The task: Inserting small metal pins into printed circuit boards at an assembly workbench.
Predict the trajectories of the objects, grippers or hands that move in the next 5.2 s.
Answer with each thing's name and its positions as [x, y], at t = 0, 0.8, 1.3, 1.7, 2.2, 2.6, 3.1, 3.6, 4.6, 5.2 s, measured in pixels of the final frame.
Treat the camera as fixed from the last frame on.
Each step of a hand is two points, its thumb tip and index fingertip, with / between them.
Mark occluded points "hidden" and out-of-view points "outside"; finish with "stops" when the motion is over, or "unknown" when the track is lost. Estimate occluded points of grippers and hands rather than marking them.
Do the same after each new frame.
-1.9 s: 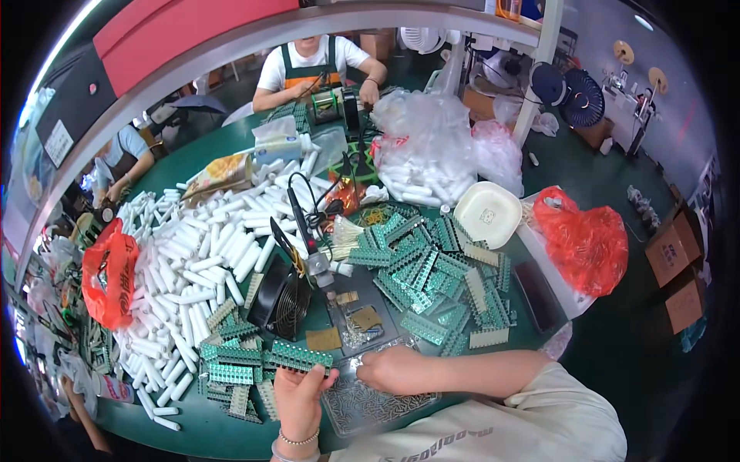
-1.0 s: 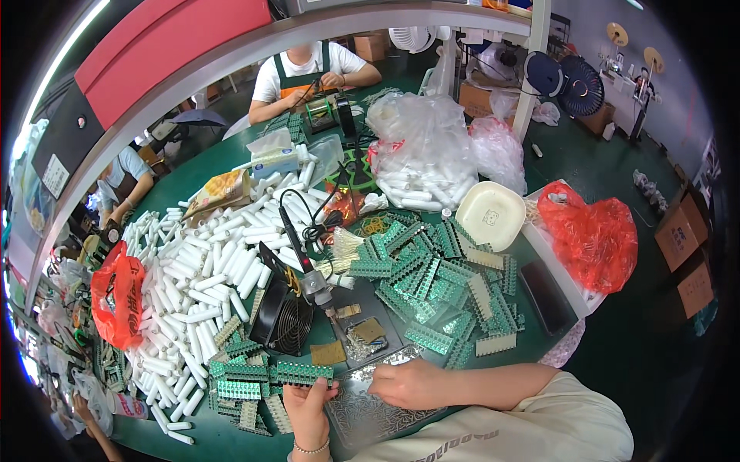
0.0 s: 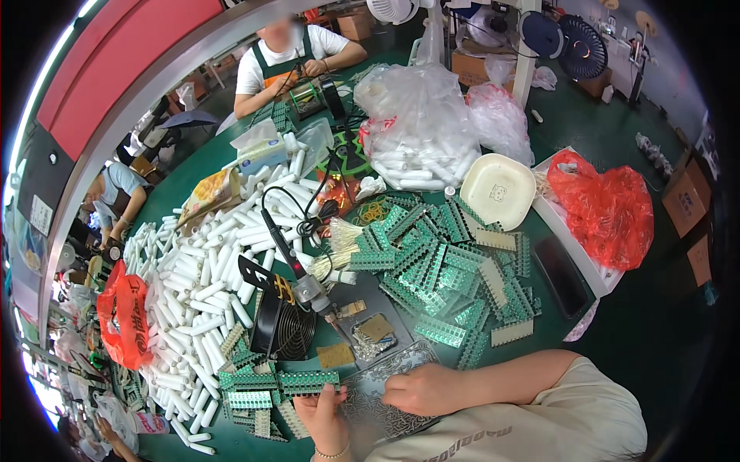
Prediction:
green circuit board strip: [310, 382] [309, 381] [310, 393] [336, 410] [347, 413] [351, 412] [352, 418] [352, 398] [339, 360] [338, 347]
thin solder wire: hidden hidden [401, 403] [383, 448] [373, 455] [375, 452] [381, 447] [380, 419] [378, 366] [369, 355]
left hand: [328, 386]/[315, 379] [327, 386]/[315, 379] [320, 406]/[312, 389] [337, 429]/[350, 400] [351, 433]/[362, 400] [356, 432]/[373, 397] [358, 432]/[373, 401] [357, 409]/[360, 398] [353, 367]/[355, 358] [351, 354]/[350, 346]
right hand: [399, 404]/[391, 400] [404, 402]/[390, 400] [397, 397]/[386, 395] [365, 439]/[373, 436] [359, 447]/[365, 443] [363, 442]/[367, 441] [372, 438]/[371, 437] [388, 408]/[377, 408] [389, 368]/[385, 363] [382, 354]/[379, 351]

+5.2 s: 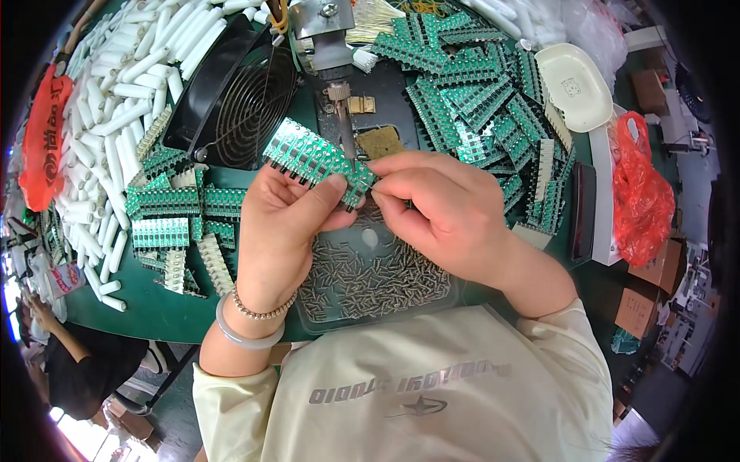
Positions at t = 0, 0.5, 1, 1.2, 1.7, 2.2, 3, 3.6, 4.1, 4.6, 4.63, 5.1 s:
green circuit board strip: [320, 162] [320, 158] [319, 156] [318, 156] [316, 159] [264, 194] [312, 254] [312, 262] [314, 260] [314, 204] [314, 206] [267, 229]
thin solder wire: [370, 191] [368, 183] [366, 181] [366, 180] [389, 195] [380, 245] [360, 345] [354, 353] [377, 315] [382, 247] [385, 247] [488, 315]
left hand: [340, 180]/[342, 165] [338, 174]/[341, 164] [338, 173]/[338, 165] [338, 173]/[336, 168] [336, 180]/[331, 171] [287, 212]/[285, 198] [292, 279]/[328, 243] [303, 289]/[332, 253] [307, 275]/[321, 254] [319, 223]/[317, 209] [318, 223]/[316, 208] [272, 246]/[266, 227]

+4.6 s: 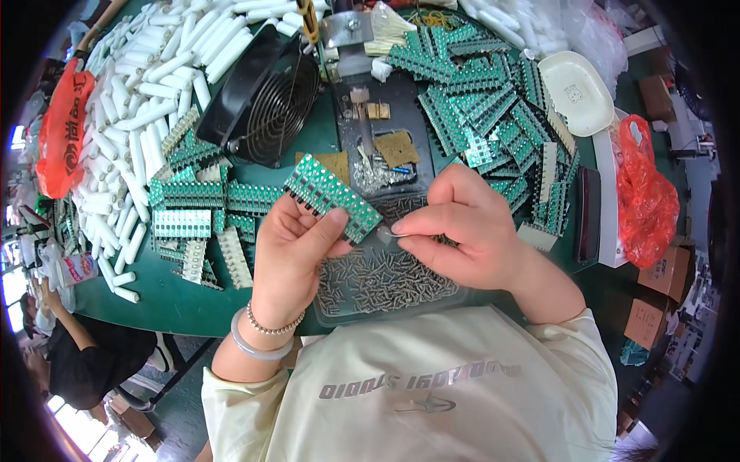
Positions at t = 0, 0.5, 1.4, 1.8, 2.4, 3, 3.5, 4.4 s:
green circuit board strip: [333, 199] [289, 219] [278, 216] [278, 226] [278, 233] [325, 186] [344, 170] [346, 160]
thin solder wire: [398, 236] [491, 284] hidden hidden [609, 335] [414, 191] [382, 194] hidden
left hand: [336, 214]/[335, 201] [293, 234]/[288, 218] [287, 232]/[280, 222] [290, 239]/[286, 225] [285, 246]/[283, 227] [331, 198]/[331, 190] [355, 181]/[353, 179] [353, 173]/[346, 172]
right hand: [413, 237]/[408, 223] [575, 272]/[553, 197] unknown

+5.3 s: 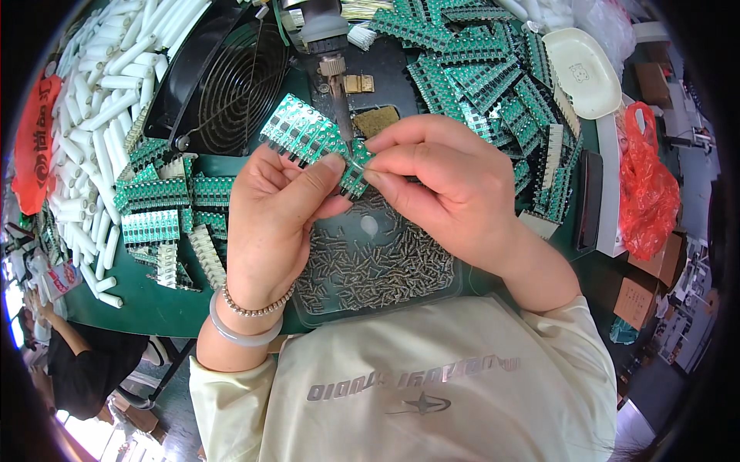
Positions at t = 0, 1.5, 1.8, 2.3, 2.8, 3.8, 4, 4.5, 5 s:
green circuit board strip: [318, 144] [313, 167] [319, 155] [321, 143] [320, 145] [313, 154] [271, 172] [245, 198] [233, 202]
thin solder wire: [361, 167] [366, 190] [367, 177] [370, 166] [376, 173] [389, 187] [394, 244] hidden hidden
left hand: [334, 158]/[318, 162] [319, 179]/[332, 163] [331, 165]/[328, 164] [336, 155]/[329, 160] [331, 161]/[330, 152] [327, 168]/[308, 176] [291, 185]/[286, 173] [257, 212]/[247, 199] [243, 219]/[229, 204]
right hand: [382, 177]/[381, 164] [383, 198]/[384, 183] [387, 185]/[388, 172] [392, 176]/[390, 161] unknown

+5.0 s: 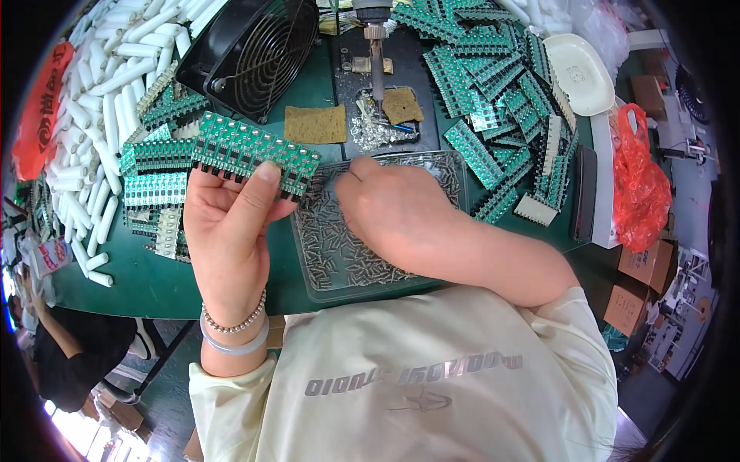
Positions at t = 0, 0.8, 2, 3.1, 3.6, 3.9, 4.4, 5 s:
green circuit board strip: [256, 156] [252, 179] [320, 243] [357, 193] [355, 133] [354, 122] [354, 114] [355, 114]
thin solder wire: hidden [378, 205] [374, 310] [429, 197] [390, 151] [387, 140] [388, 132] [388, 131]
left hand: [265, 173]/[250, 159] [247, 200]/[243, 167] [312, 267]/[343, 224] [356, 206]/[360, 177] [362, 142]/[364, 136] [357, 130]/[357, 126] [357, 122]/[351, 124] [361, 121]/[360, 127]
right hand: [356, 213]/[357, 200] [383, 209]/[379, 199] [349, 290]/[380, 292] [441, 196]/[436, 184] [405, 161]/[406, 146] [406, 148]/[407, 136] [405, 142]/[412, 130] [406, 140]/[411, 126]

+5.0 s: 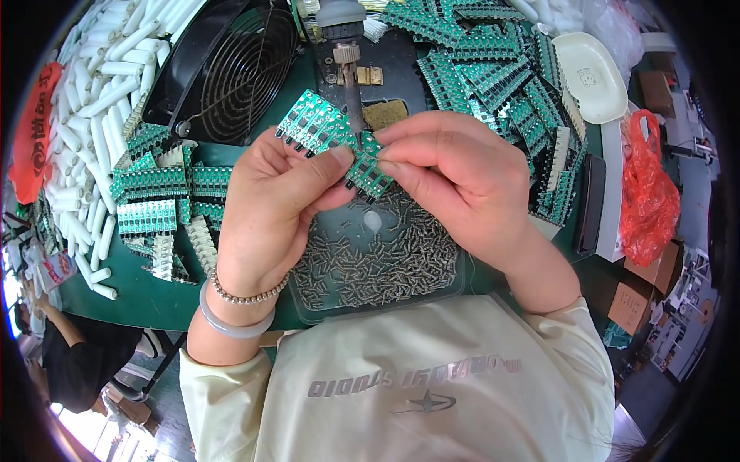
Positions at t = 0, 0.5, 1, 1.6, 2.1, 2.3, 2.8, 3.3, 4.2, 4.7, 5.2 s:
green circuit board strip: [336, 142] [331, 152] [248, 205] [281, 274] [302, 285] [310, 284] [347, 269] [338, 181] [345, 150] [344, 149] [272, 178]
thin solder wire: [373, 159] [414, 179] [398, 222] [376, 276] [358, 353] [355, 352] [409, 286] [401, 197] [373, 161] [372, 157] [414, 240]
left hand: [344, 149]/[341, 158] [336, 163]/[328, 153] [250, 221]/[238, 198] [254, 280]/[281, 237] [295, 288]/[328, 255] [307, 292]/[339, 259] [332, 266]/[356, 238] [332, 181]/[326, 181] [343, 148]/[339, 151] [343, 147]/[329, 156] [262, 182]/[257, 179]
right hand: [394, 168]/[398, 155] [419, 193]/[422, 180] [382, 240]/[377, 225] [381, 276]/[372, 265] [331, 328]/[337, 335] [337, 326]/[354, 337] [384, 263]/[382, 255] [401, 207]/[401, 193] [395, 169]/[392, 160] [394, 166]/[391, 156] [393, 230]/[387, 219]

